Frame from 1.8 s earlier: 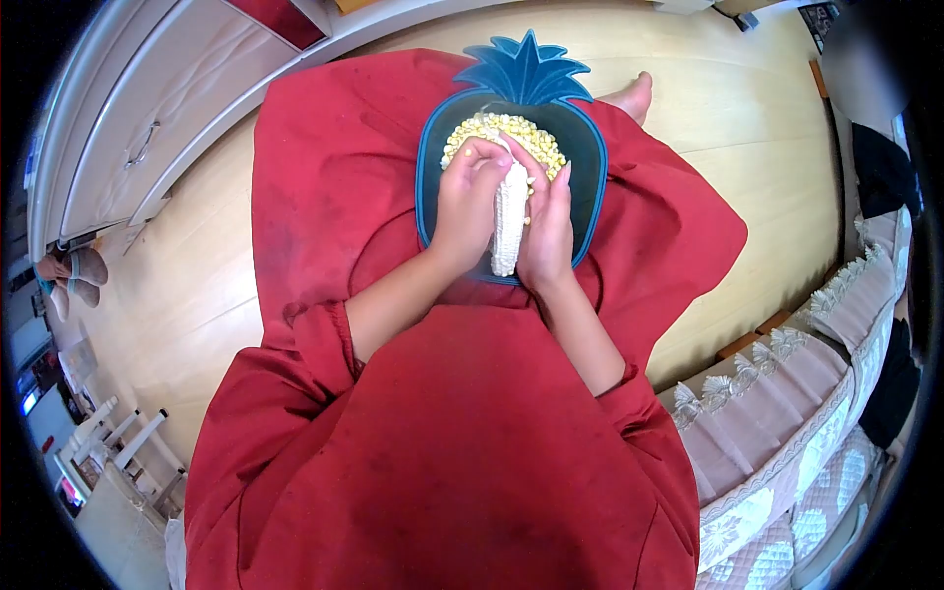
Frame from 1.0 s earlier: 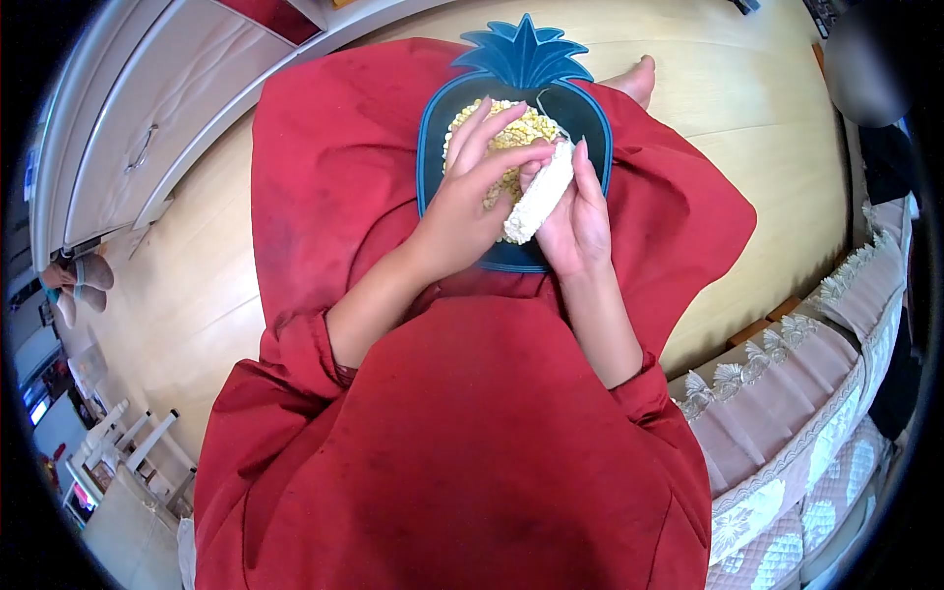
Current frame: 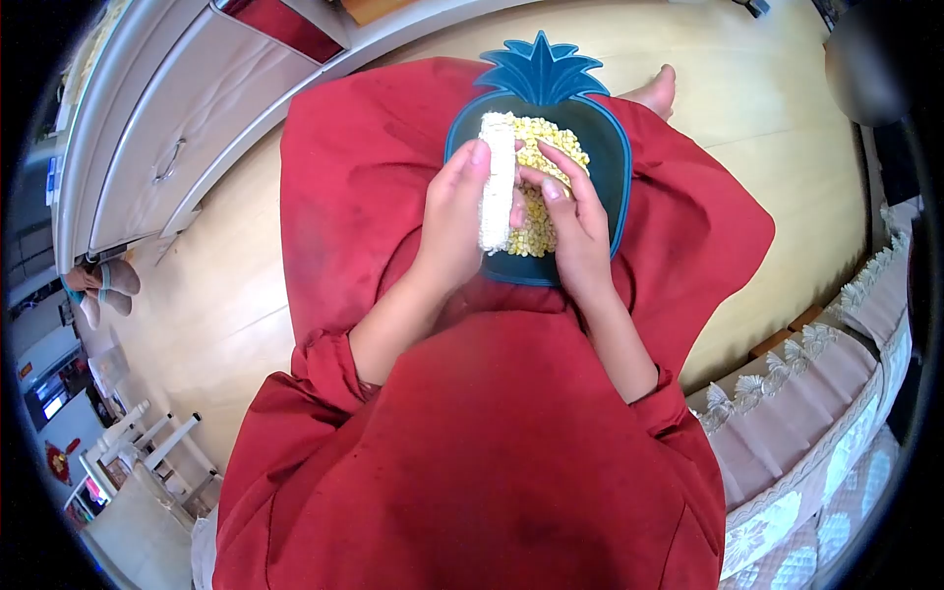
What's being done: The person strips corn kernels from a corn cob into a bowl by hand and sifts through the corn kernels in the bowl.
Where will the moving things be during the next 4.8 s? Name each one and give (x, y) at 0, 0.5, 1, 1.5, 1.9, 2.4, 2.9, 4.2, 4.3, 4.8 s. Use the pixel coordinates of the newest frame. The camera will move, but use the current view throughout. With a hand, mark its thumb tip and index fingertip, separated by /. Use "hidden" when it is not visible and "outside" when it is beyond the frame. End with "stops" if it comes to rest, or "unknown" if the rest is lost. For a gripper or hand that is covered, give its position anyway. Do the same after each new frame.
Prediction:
stripped white corn cob: (496, 181) (497, 188) (514, 176) (440, 132) (381, 118) (206, 91) hidden hidden hidden hidden
blue pineapple-shaped bowl: (538, 174) (538, 174) (538, 174) (538, 174) (538, 174) (538, 174) (538, 174) (535, 181) (526, 190) (304, 426)
yellow corn kernels: (537, 177) (537, 177) (537, 177) (537, 177) (537, 177) (537, 177) (537, 177) (538, 190) (524, 198) (362, 374)
left hand: (472, 140)/(515, 145) (473, 147)/(525, 154) (492, 162)/(508, 132) (425, 124)/(427, 99) (358, 114)/(371, 95) (206, 115)/(188, 88) unknown
right hand: (549, 182)/(534, 150) (535, 191)/(536, 159) (546, 182)/(550, 159) (582, 172)/(571, 151) (533, 206)/(518, 186) (481, 184)/(480, 170) (488, 168)/(493, 166) unknown

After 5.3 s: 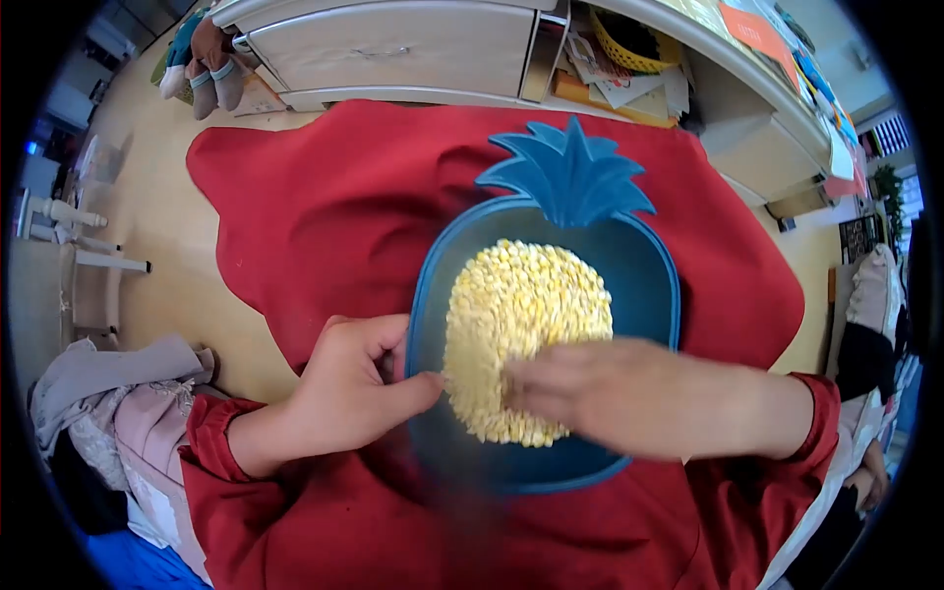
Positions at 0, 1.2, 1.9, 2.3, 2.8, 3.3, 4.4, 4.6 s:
blue pineapple-shaped bowl: (543, 327) (510, 321) (510, 319) stops
yellow corn kernels: (524, 332) (495, 337) (489, 343) (493, 330) (506, 332) stops
left hand: (436, 380)/(416, 379) (425, 351)/(416, 347) (427, 342)/(432, 327) (426, 346)/(428, 328) (411, 325)/(399, 319) (449, 355)/(467, 336) (515, 341)/(543, 324) (509, 326)/(536, 296)
right hand: (567, 419)/(528, 395) (499, 321)/(503, 313) (482, 331)/(479, 319) (553, 415)/(498, 392) (552, 345)/(510, 324) (554, 323)/(538, 306) (597, 268)/(516, 258) (597, 266)/(516, 258)

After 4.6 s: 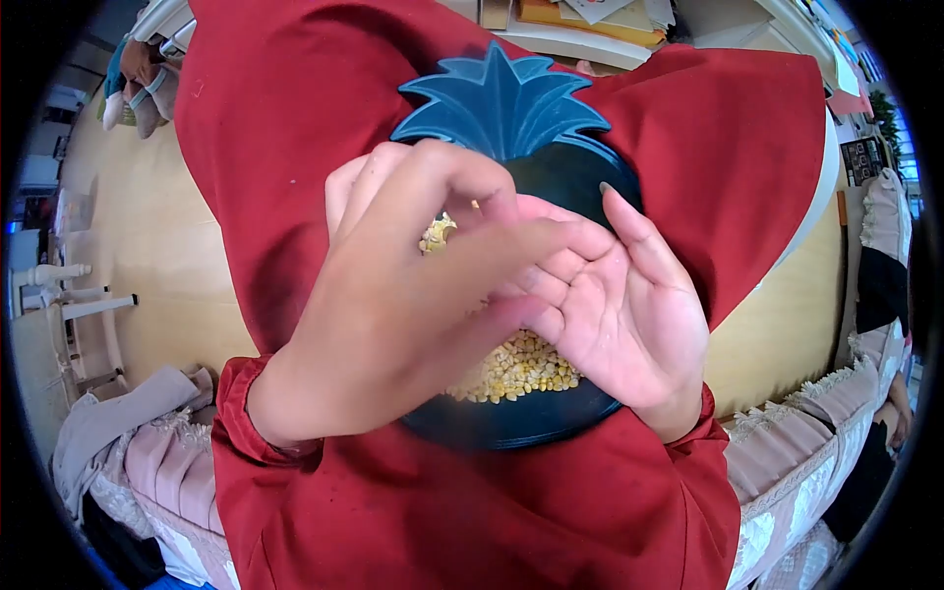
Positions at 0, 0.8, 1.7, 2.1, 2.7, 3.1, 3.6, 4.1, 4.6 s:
blue pineapple-shaped bowl: (509, 265) (509, 265) (509, 265) (509, 265) (509, 265) (509, 265) (493, 278) (415, 216) (465, 44)
yellow corn kernels: (516, 366) (516, 366) (516, 366) (516, 366) (516, 366) (516, 366) (481, 303) (389, 206) (450, 14)
left hand: (500, 299)/(534, 249) (544, 328)/(531, 322) (433, 300)/(442, 290) (467, 291)/(494, 263) (446, 284)/(461, 252) (424, 284)/(400, 258) (415, 326)/(367, 301) (373, 243)/(343, 189) unknown
right hand: (615, 193)/(497, 198) (699, 185)/(590, 130) (548, 283)/(538, 265) (560, 286)/(548, 271) (524, 329)/(503, 297) (527, 299)/(489, 266) (554, 179)/(564, 106) (468, 89)/(465, 59) outside/(505, 3)

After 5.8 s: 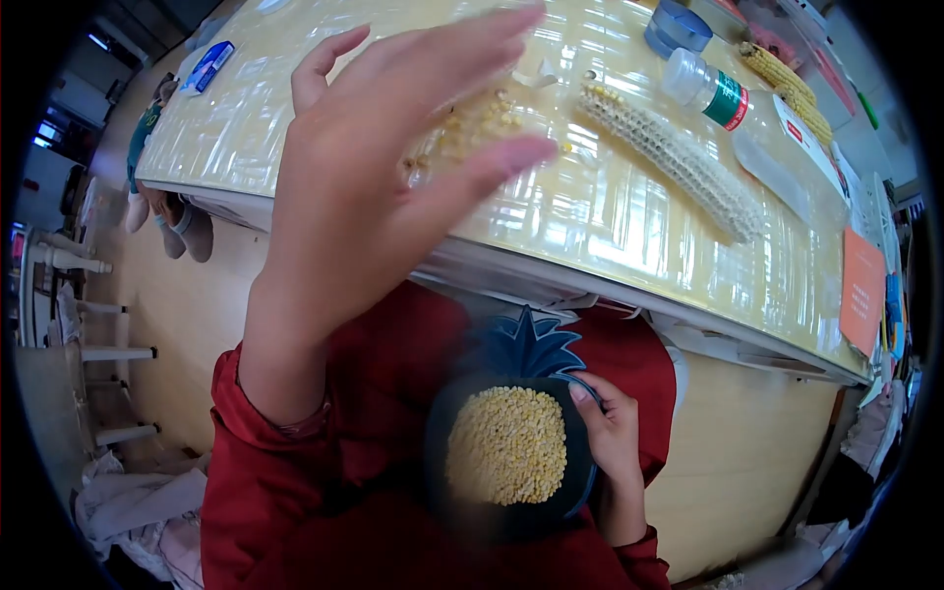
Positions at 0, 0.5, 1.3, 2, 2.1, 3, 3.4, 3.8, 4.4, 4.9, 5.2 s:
yellow corn kernels: (507, 445) (521, 453) (511, 461) (491, 462) (493, 459) (494, 450) (492, 432) (504, 433) stops
left hand: (496, 141)/(489, 38) (511, 87)/outside (460, 399)/(456, 369) (447, 441)/(440, 419) (447, 441)/(440, 419) (441, 434)/(441, 412) (448, 411)/(450, 389) stops
right hand: (573, 389)/(566, 378) (575, 392)/(567, 383) (614, 391)/(616, 362) (536, 447)/(523, 432) (535, 438)/(530, 426) (553, 432)/(538, 417) (518, 392)/(472, 401) (544, 440)/(525, 430) (570, 418)/(556, 396) (511, 420)/(516, 410) (525, 412)/(525, 406)

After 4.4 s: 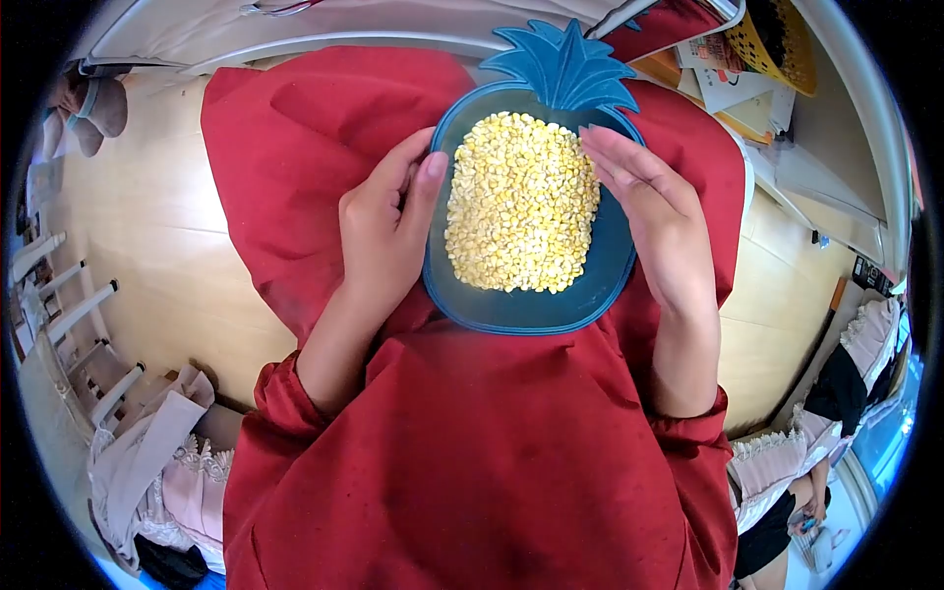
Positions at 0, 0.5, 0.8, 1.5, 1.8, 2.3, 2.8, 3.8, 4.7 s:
yellow corn kernels: (521, 202) (521, 202) (521, 202) (521, 202) (521, 202) (521, 202) (499, 204) (524, 196) (517, 196)
right hand: (623, 163)/(593, 137) (529, 179)/(534, 165) (554, 155)/(549, 154) unknown

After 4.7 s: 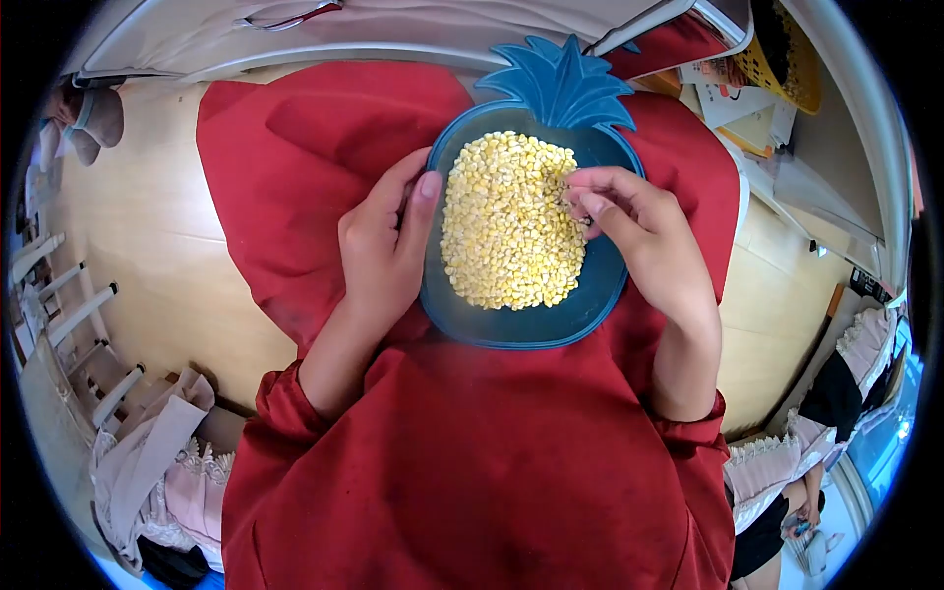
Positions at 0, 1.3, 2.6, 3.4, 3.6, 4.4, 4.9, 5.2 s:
yellow corn kernels: (512, 220) (514, 219) (514, 219) (514, 219) (514, 219) (499, 234) (506, 228) (499, 219)
right hand: (584, 200)/(571, 186) (547, 199)/(543, 180) unknown

